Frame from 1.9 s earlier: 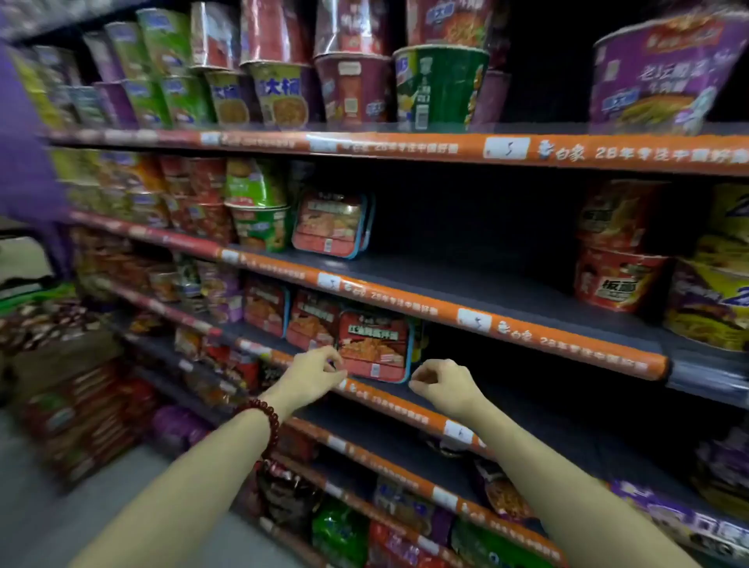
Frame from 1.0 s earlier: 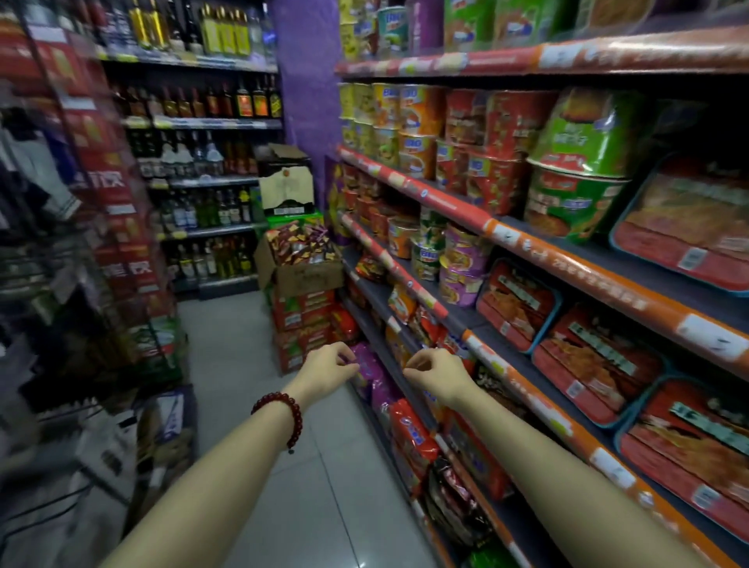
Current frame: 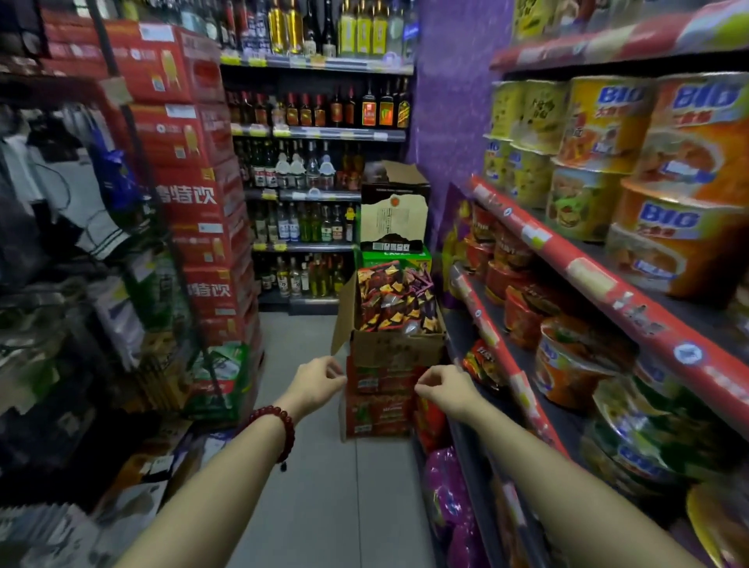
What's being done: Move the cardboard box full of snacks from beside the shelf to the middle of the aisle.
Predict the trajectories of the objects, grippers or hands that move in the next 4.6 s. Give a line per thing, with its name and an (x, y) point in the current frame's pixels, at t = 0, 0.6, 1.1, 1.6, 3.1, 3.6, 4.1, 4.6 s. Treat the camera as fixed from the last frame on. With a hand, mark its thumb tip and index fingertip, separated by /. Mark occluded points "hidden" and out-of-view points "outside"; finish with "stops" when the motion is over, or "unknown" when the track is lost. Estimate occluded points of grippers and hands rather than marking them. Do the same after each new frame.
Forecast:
open cardboard box of snacks: (396, 314) (396, 314) (396, 314) (395, 314) (388, 321) (389, 320) (385, 313) (367, 298)
black and red biscuit pack: (379, 281) (379, 281) (379, 281) (379, 281) (379, 281) (379, 281) (371, 273) (353, 252)
black and pink biscuit pack: hidden hidden (408, 267) (408, 267) (408, 267) (408, 267) (402, 266) (386, 244)
black and red biscuit pack: hidden hidden (367, 293) (367, 293) (367, 293) (367, 293) (354, 293) (333, 269)
black and pink biscuit pack: hidden hidden (422, 317) (422, 317) (422, 317) (422, 317) (416, 310) (400, 289)
left hand: (346, 374)/(343, 373) (361, 289)/(358, 290) (367, 265)/(364, 266) (367, 287)/(359, 283) (351, 303)/(349, 293) (352, 300)/(350, 292) (342, 291)/(340, 282) (322, 270)/(323, 260)
right hand: (414, 384)/(416, 385) (405, 297)/(409, 300) (413, 272)/(417, 276) (422, 293)/(433, 288) (426, 314)/(431, 316) (424, 307)/(425, 306) (422, 300)/(423, 300) (408, 278)/(409, 277)

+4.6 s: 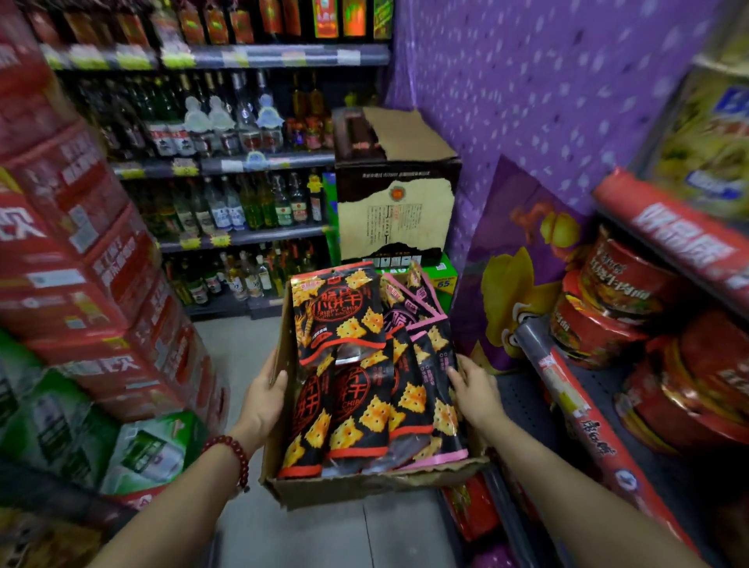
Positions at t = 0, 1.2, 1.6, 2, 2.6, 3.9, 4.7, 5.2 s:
open cardboard box of snacks: (371, 384) outside outside outside outside hidden hidden hidden
black and red biscuit pack: (338, 312) (447, 472) outside outside outside hidden hidden hidden
black and pink biscuit pack: (405, 308) outside outside outside hidden hidden hidden hidden
black and red biscuit pack: (308, 419) outside outside outside outside hidden hidden hidden
black and pink biscuit pack: (439, 392) outside outside outside hidden hidden hidden hidden
left hand: (284, 371)/(282, 342) (337, 470)/(360, 434) outside/(410, 526) outside outside unknown
right hand: (450, 366)/(449, 356) outside outside outside unknown

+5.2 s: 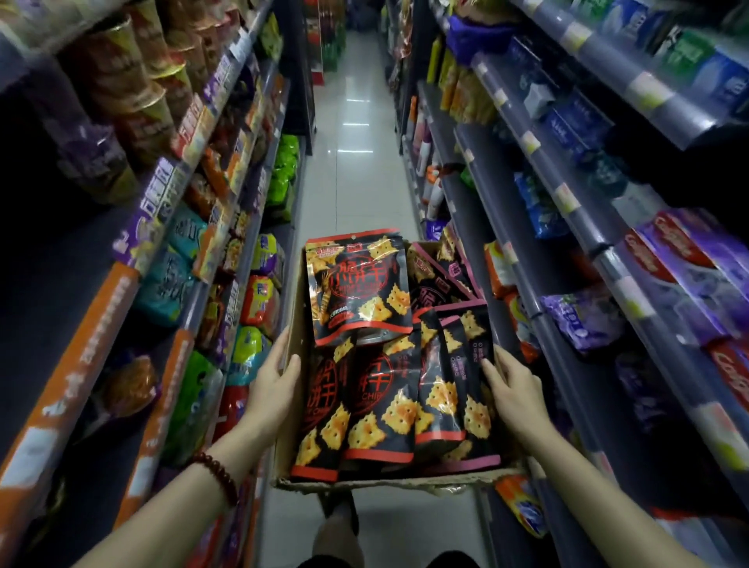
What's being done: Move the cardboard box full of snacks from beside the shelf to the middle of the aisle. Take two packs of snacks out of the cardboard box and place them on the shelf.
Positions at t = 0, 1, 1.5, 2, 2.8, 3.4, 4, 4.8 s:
open cardboard box of snacks: (396, 365) (370, 297) (367, 334) (364, 346) stops
black and red biscuit pack: (359, 285) (355, 267) (355, 307) (353, 319) stops
black and pink biscuit pack: (435, 282) (393, 267) (387, 306) (382, 317) stops
black and red biscuit pack: (323, 410) (338, 328) (342, 356) (341, 366) stops
black and pink biscuit pack: (470, 384) (412, 317) (400, 349) (395, 359) stops
left hand: (298, 350)/(290, 321) (326, 300)/(322, 286) (333, 333)/(332, 321) (334, 345)/(331, 334) (332, 346)/(332, 339) (333, 330)/(337, 326) (335, 305)/(329, 300) (338, 304)/(334, 298)
right hand: (482, 358)/(483, 344) (415, 303)/(416, 295) (401, 338)/(400, 331) (397, 348)/(397, 340) (397, 348)/(398, 343) (391, 324)/(391, 320) (379, 310)/(382, 301) (381, 316)/(382, 311)

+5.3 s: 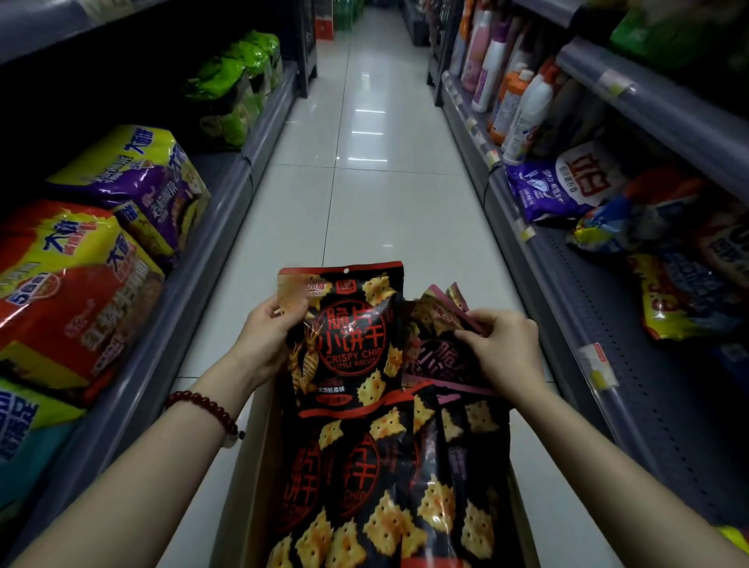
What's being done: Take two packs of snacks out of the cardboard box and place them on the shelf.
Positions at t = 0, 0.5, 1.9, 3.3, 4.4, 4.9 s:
black and red biscuit pack: (345, 338) (326, 170) hidden hidden hidden hidden
black and pink biscuit pack: (445, 345) (611, 90) hidden hidden hidden hidden
left hand: (309, 301)/(315, 296) (256, 101)/(276, 99) unknown
right hand: (456, 327)/(456, 317) (585, 74)/(580, 77) unknown

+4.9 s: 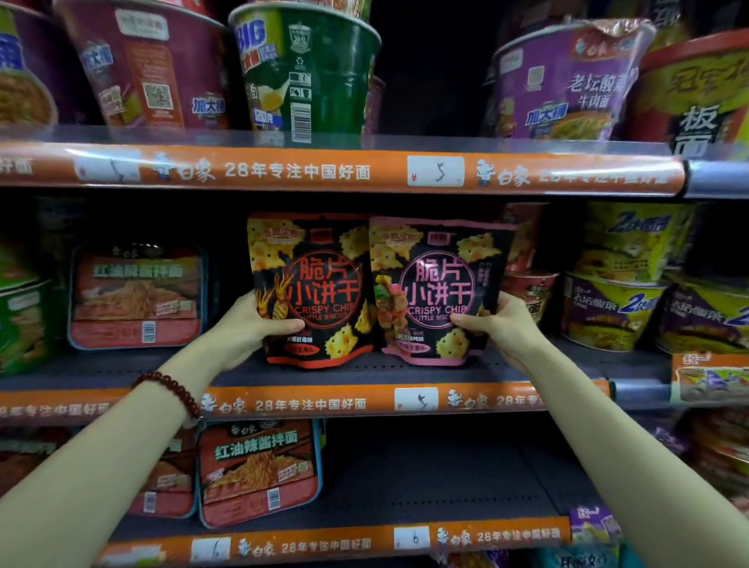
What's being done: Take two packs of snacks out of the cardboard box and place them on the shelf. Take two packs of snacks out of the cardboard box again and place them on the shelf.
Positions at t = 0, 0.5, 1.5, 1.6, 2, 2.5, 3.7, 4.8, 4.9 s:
black and pink biscuit pack: (437, 290) (416, 286) (418, 291) (417, 291) (413, 291) (413, 291) hidden hidden hidden
left hand: (305, 328)/(298, 289) (299, 326)/(295, 294) (279, 326)/(257, 343) (284, 327)/(264, 340) (352, 332)/(330, 338) (655, 460)/(634, 433) outside outside outside
right hand: (449, 322)/(456, 300) (427, 323)/(436, 300) (450, 342)/(478, 315) (450, 346)/(481, 318) (466, 357)/(488, 338) (707, 499)/(731, 484) outside outside outside

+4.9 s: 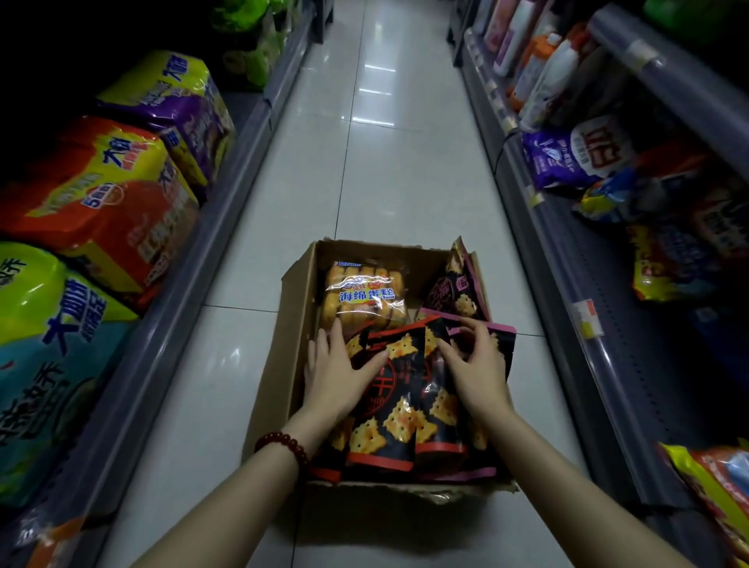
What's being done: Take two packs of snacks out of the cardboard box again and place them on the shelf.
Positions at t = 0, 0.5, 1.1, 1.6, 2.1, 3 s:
black and red biscuit pack: (332, 433) (332, 433) (332, 433) (344, 400) (346, 384) hidden
black and pink biscuit pack: (485, 392) (485, 392) (485, 396) (471, 392) (484, 327) hidden
left hand: (387, 349)/(334, 314) (387, 371)/(336, 330) (374, 355)/(341, 331) (355, 371)/(343, 335) (341, 315)/(348, 280) unknown
right hand: (437, 337)/(452, 320) (448, 340)/(463, 317) (483, 348)/(501, 334) (464, 357)/(479, 330) (498, 302)/(502, 285) unknown

